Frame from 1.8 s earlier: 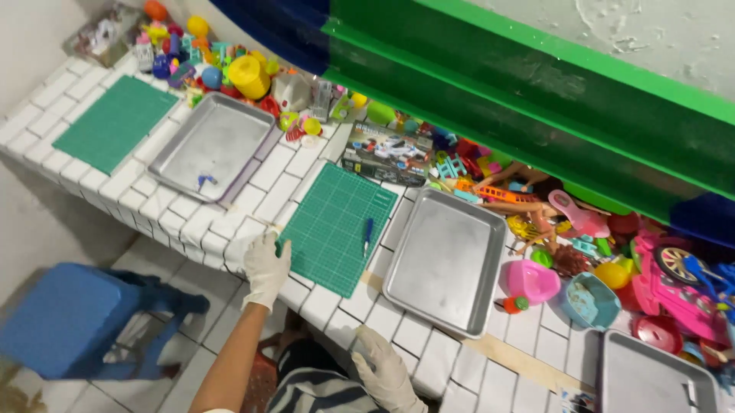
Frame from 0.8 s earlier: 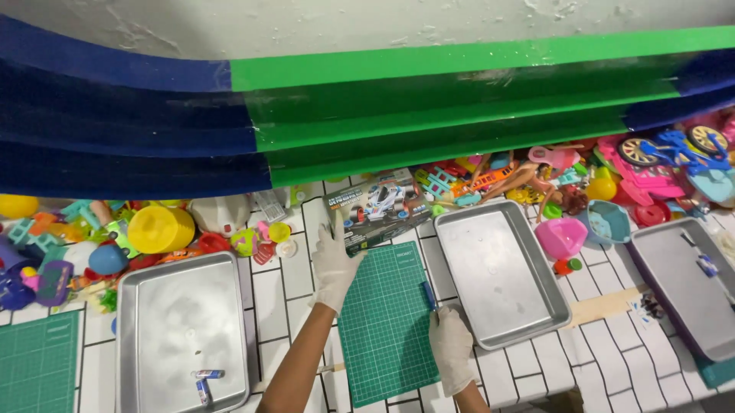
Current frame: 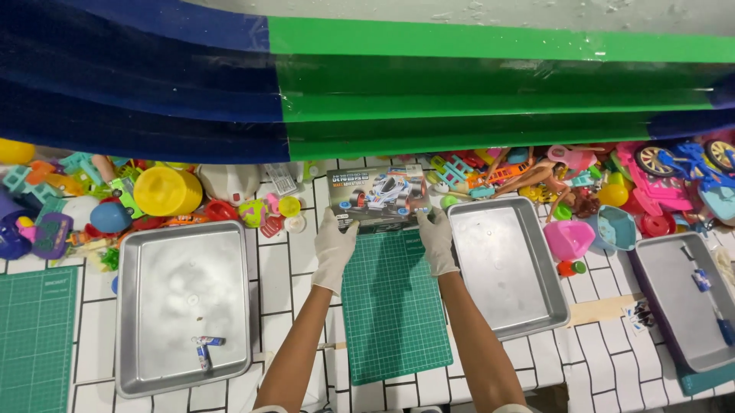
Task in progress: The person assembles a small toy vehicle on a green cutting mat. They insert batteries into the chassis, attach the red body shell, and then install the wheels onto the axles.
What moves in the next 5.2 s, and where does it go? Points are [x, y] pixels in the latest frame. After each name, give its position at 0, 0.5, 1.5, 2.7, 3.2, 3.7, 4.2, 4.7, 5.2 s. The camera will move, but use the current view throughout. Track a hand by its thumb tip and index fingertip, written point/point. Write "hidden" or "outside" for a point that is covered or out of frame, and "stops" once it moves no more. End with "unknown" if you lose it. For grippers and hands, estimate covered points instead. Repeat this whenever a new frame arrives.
printed toy car box lid: [379, 196] [381, 196] [362, 319] [375, 327] hidden hidden hidden hidden hidden
grey cardboard box base: hidden hidden [375, 202] [442, 274] [384, 316] [372, 319] [412, 365] [536, 321] [560, 274]
black toy car chassis: hidden hidden [366, 208] [419, 274] [363, 319] [351, 322] [393, 354] [521, 301] [536, 262]
red car body shell: hidden hidden [403, 199] [465, 271] [409, 310] [397, 318] [432, 378] [524, 350] [546, 302]
colourful sticker sheet: hidden hidden hidden [417, 260] [362, 305] [351, 309] [423, 290] [494, 272] [563, 254]
small red plastic cover: hidden hidden hidden [394, 297] [342, 346] [330, 346] [413, 306] [495, 266] hidden
left hand: [358, 223]/[335, 211] [358, 220]/[330, 211] [309, 338]/[296, 313] [320, 333]/[314, 315] [322, 332]/[317, 313] [315, 333]/[307, 311] [359, 321]/[359, 297] [390, 331]/[354, 314] [394, 333]/[358, 315]
right hand: [417, 208]/[430, 205] [422, 208]/[433, 203] [414, 209]/[423, 218] [506, 307]/[499, 291] [446, 330]/[446, 318] [423, 324]/[438, 316] [402, 345]/[409, 325] [553, 313]/[561, 311] [582, 266]/[582, 260]

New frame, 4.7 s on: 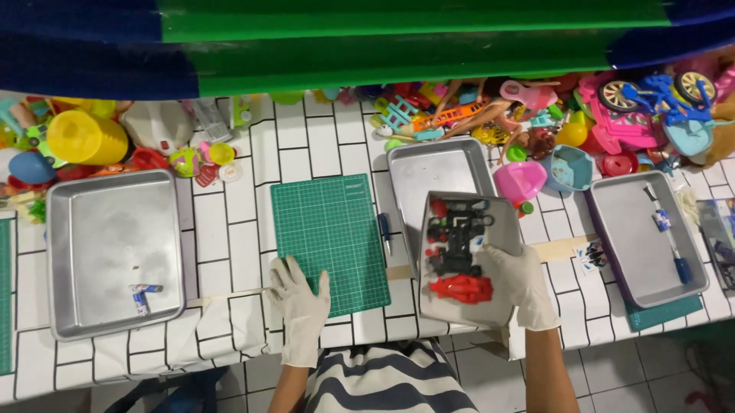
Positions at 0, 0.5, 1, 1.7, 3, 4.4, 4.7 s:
grey cardboard box base: [469, 257] [497, 211] [472, 204] [482, 193] [392, 262] [326, 152] [328, 145]
black toy car chassis: [457, 239] [474, 201] [464, 207] [432, 214] stops
red car body shell: [462, 288] [485, 241] [487, 240] [460, 246] stops
colourful sticker sheet: [427, 210] [498, 189] hidden hidden [386, 246] [315, 159] [317, 152]
small red plastic cover: [438, 208] hidden hidden [431, 183] stops
left hand: [324, 272]/[289, 258] [331, 276]/[294, 259] [327, 277]/[292, 261] [304, 279]/[279, 261] [367, 302]/[360, 281] [343, 188]/[338, 190] [351, 186]/[333, 174]
right hand: [483, 247]/[495, 246] [519, 199]/[522, 195] [497, 199]/[498, 195] [490, 190]/[516, 179] [411, 246]/[412, 241] [448, 273]/[444, 267] [455, 274]/[452, 268]

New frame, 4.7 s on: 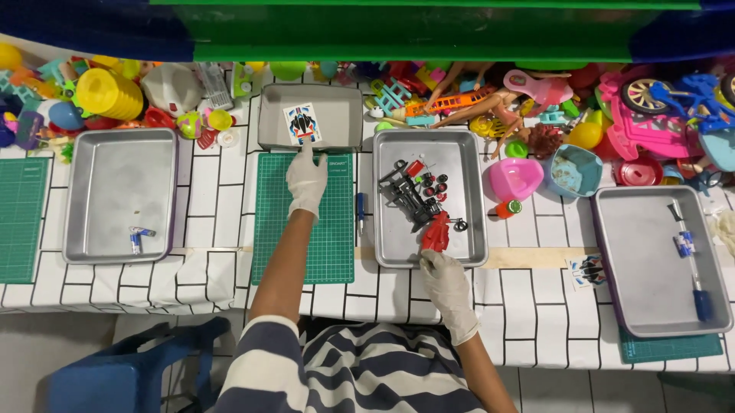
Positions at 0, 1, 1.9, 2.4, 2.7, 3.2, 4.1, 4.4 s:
blue-handled screwdriver: [359, 212] [359, 212] [359, 212] [359, 212] [362, 212] [351, 216] [385, 224] [387, 223]
left hand: [323, 158]/[308, 144] [286, 237]/[255, 222] [278, 240]/[249, 220] [277, 234]/[247, 216] [269, 235]/[246, 219] [269, 238]/[252, 222] stops
right hand: [421, 263]/[420, 256] [342, 270]/[348, 254] [349, 266]/[353, 258] [346, 265]/[349, 256] [346, 242]/[355, 226] [362, 228]/[358, 223] [387, 240]/[386, 237] [441, 245]/[455, 235]

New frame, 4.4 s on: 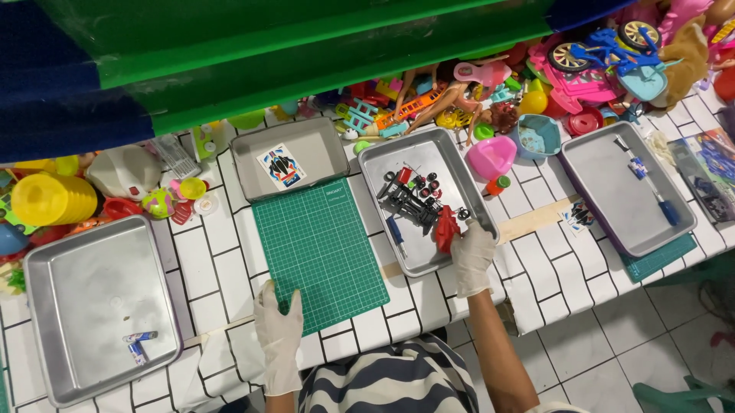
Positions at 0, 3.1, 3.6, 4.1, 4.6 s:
red car body shell: [444, 229] [463, 217] stops
left hand: [295, 291]/[270, 282] [373, 360]/[367, 352] [356, 321]/[351, 313] [338, 314]/[332, 306] [332, 352]/[322, 344]
right hand: [457, 235]/[466, 221] [419, 241]/[432, 220] [431, 234]/[430, 224] [405, 237]/[420, 223] [403, 227]/[420, 212]

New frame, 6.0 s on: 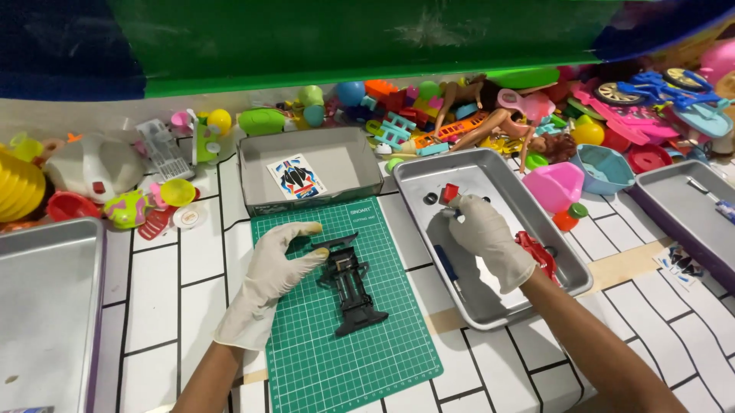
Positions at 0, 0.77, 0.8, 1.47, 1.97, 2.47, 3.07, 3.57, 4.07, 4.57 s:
small silver and blue motor: hidden [444, 164] [443, 165] [362, 262] [383, 256] [371, 280] [370, 271] [372, 273] [375, 272] [374, 279]
left hand: [338, 253]/[321, 227] [312, 238]/[313, 225] [315, 240]/[314, 225] [373, 279]/[365, 266] [360, 282]/[355, 263] [367, 289]/[361, 273] [369, 283]/[362, 263] [369, 284]/[363, 274] [362, 293]/[364, 284] [366, 298]/[365, 294]
right hand: [451, 220]/[449, 209] [441, 175]/[439, 162] [441, 177]/[439, 161] [356, 279]/[357, 251] [377, 270]/[380, 240] [366, 287]/[374, 265] [375, 277]/[378, 255] [366, 284]/[372, 254] [367, 288]/[375, 257] [367, 292]/[370, 265]

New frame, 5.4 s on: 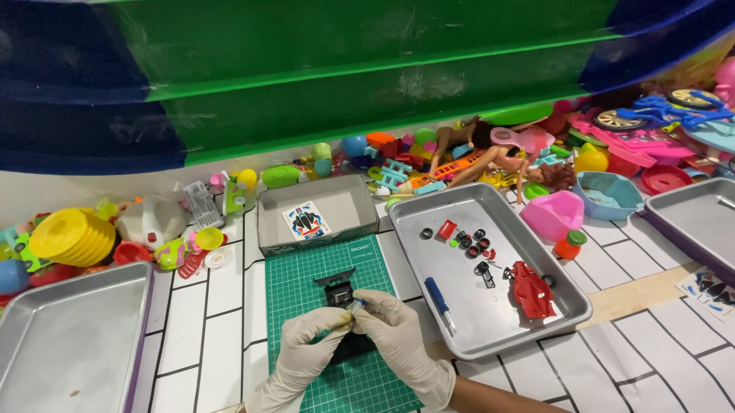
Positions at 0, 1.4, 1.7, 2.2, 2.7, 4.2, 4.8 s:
left hand: [351, 327]/[349, 320] [353, 320]/[354, 312] [346, 318]/[350, 308] [357, 323]/[356, 308] [350, 325]/[353, 310] [348, 318]/[341, 304] [354, 323]/[344, 293]
right hand: [355, 312]/[354, 294] [359, 305]/[364, 289] [363, 304]/[369, 289] [364, 308]/[369, 293] [365, 309]/[371, 294] [355, 308]/[353, 289] [356, 312]/[354, 292]

